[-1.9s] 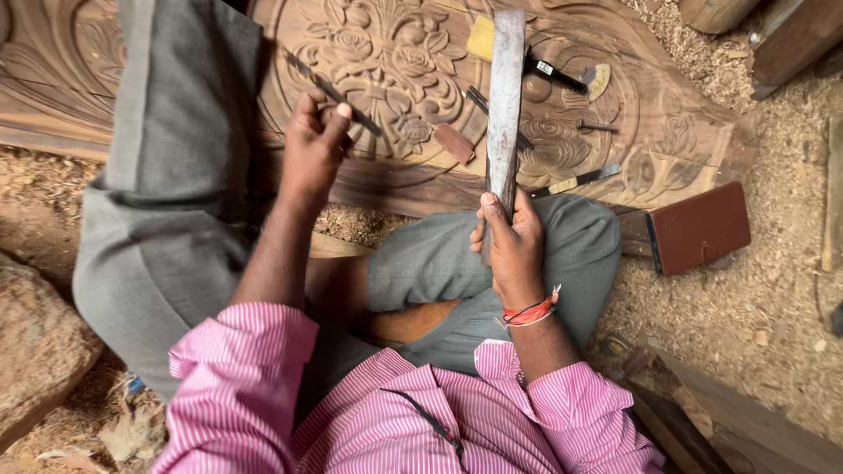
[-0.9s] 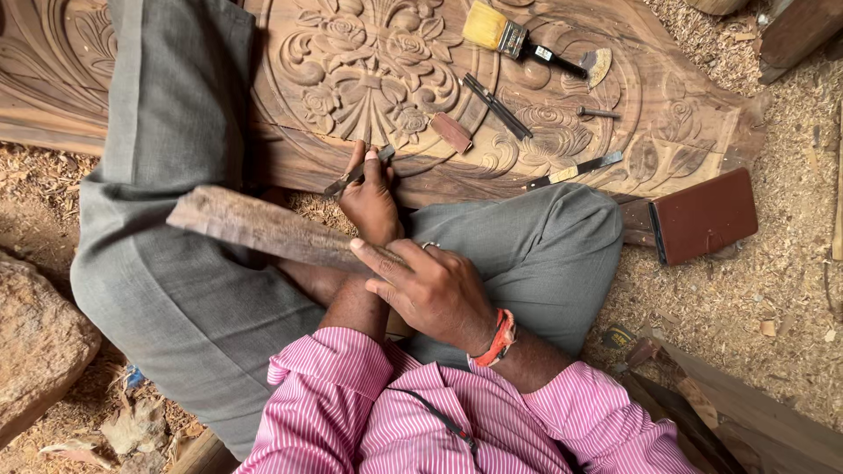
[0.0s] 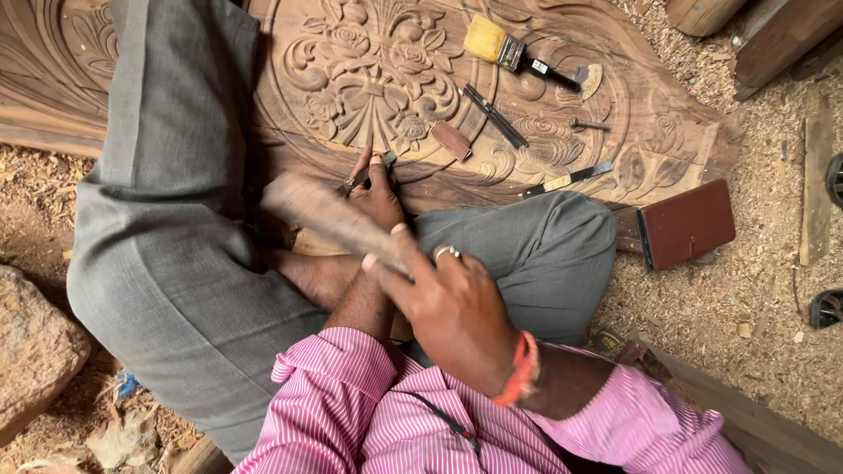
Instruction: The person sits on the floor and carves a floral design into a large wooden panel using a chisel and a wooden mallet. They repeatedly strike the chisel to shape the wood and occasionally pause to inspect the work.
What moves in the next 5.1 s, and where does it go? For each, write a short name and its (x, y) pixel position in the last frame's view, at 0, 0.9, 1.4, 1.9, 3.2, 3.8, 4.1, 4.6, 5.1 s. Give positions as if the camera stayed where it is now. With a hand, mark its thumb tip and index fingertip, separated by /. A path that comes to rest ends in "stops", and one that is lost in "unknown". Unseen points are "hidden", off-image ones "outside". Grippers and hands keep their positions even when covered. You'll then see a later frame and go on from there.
long wooden mallet stick: (345, 224) (330, 227) (357, 200) (583, 81) (572, 106) (552, 121) (546, 124) (491, 113) (510, 114)
flat dark metal chisel: (365, 174) (363, 164) (373, 158) (363, 151) (432, 109) (439, 116) (443, 112) (443, 118) (441, 121)
left hand: (374, 163)/(369, 149) (375, 152)/(370, 137) (384, 155)/(381, 143) (391, 151)/(369, 142) (432, 130)/(430, 102) (431, 128)/(427, 114) stops
right hand: (409, 291)/(374, 259) (403, 293)/(374, 264) (416, 265)/(393, 236) (582, 139)/(601, 111) (575, 131)/(591, 109) (557, 150)/(571, 114) (552, 152)/(566, 114) (504, 166)/(525, 132) (504, 168)/(526, 137)

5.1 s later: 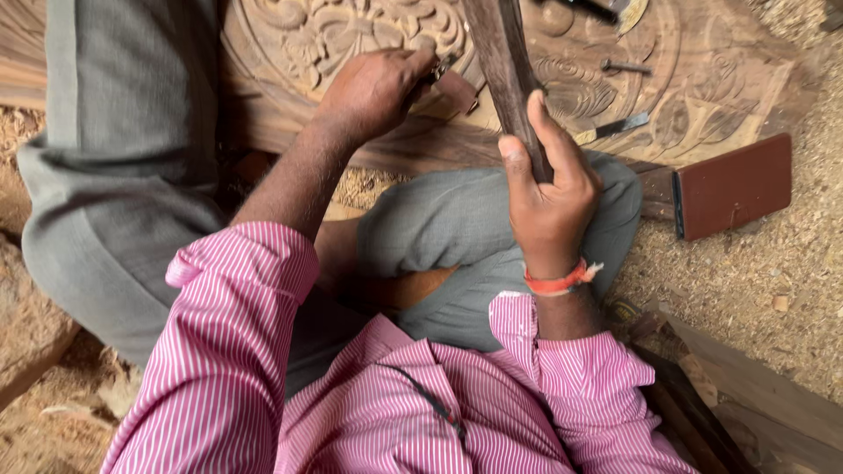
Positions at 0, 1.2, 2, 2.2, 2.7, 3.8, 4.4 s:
long wooden mallet stick: (507, 66) (516, 41) (442, 52) (452, 50) (525, 20) (478, 43) (483, 32)
flat dark metal chisel: (436, 71) (381, 52) (398, 60) hidden hidden (275, 92) (234, 43)
left hand: (425, 83)/(420, 68) (400, 70)/(393, 64) (408, 72)/(395, 72) (414, 108)/(421, 94) (432, 108)/(441, 97) (291, 91)/(281, 89) (248, 43)/(245, 25)
right hand: (501, 137)/(528, 96) (520, 118)/(551, 70) (490, 148)/(507, 101) (503, 141)/(522, 100) (539, 120)/(563, 79) (507, 127)/(529, 87) (514, 127)/(536, 87)

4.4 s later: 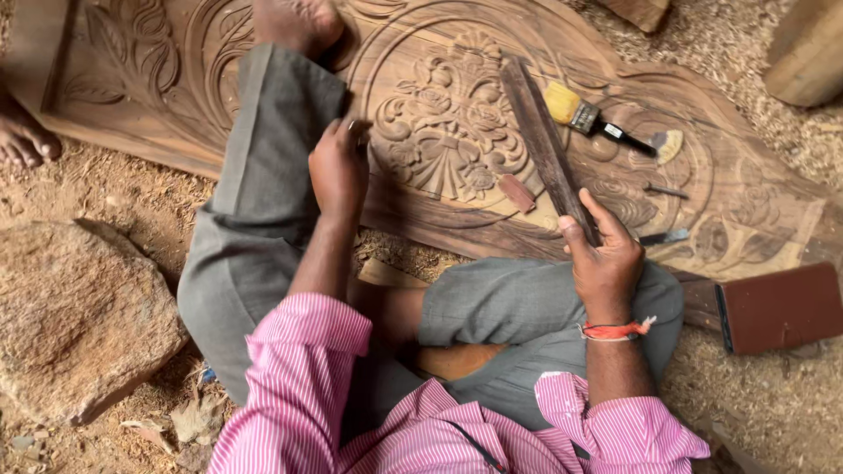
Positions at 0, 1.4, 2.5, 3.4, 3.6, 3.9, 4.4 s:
long wooden mallet stick: (545, 147) (474, 135) (516, 140) (691, 132) (750, 152) (763, 172) (733, 133)
flat dark metal chisel: (357, 134) (426, 130) hidden (473, 192) (502, 180) (507, 166) (498, 183)
left hand: (366, 135)/(368, 124) (404, 137)/(417, 125) (397, 191)/(407, 183) (490, 214)/(476, 198) (517, 198)/(499, 187) (527, 194)/(531, 178) (551, 204)/(550, 187)
right hand: (565, 220)/(585, 192) (499, 211)/(520, 178) (533, 220)/(552, 191) (665, 198)/(699, 176) (718, 208)/(745, 192) (735, 211)/(750, 199) (703, 200)/(717, 186)

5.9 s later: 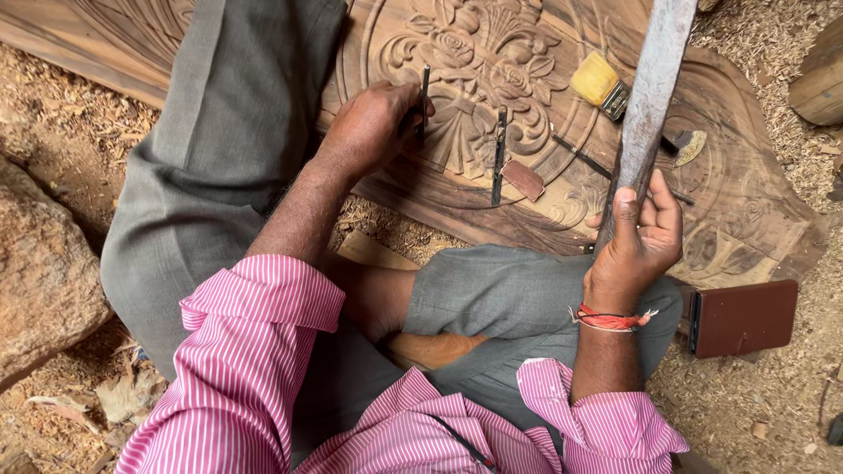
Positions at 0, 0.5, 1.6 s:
long wooden mallet stick: (648, 112) (524, 105) (545, 118)
thin dark metal chisel: (424, 103) (406, 91) (387, 106)
left hand: (424, 114)/(425, 109) (406, 106)/(413, 102) (402, 130)/(390, 114)
right hand: (626, 190)/(651, 172) (543, 208)/(574, 174) (572, 201)/(595, 167)

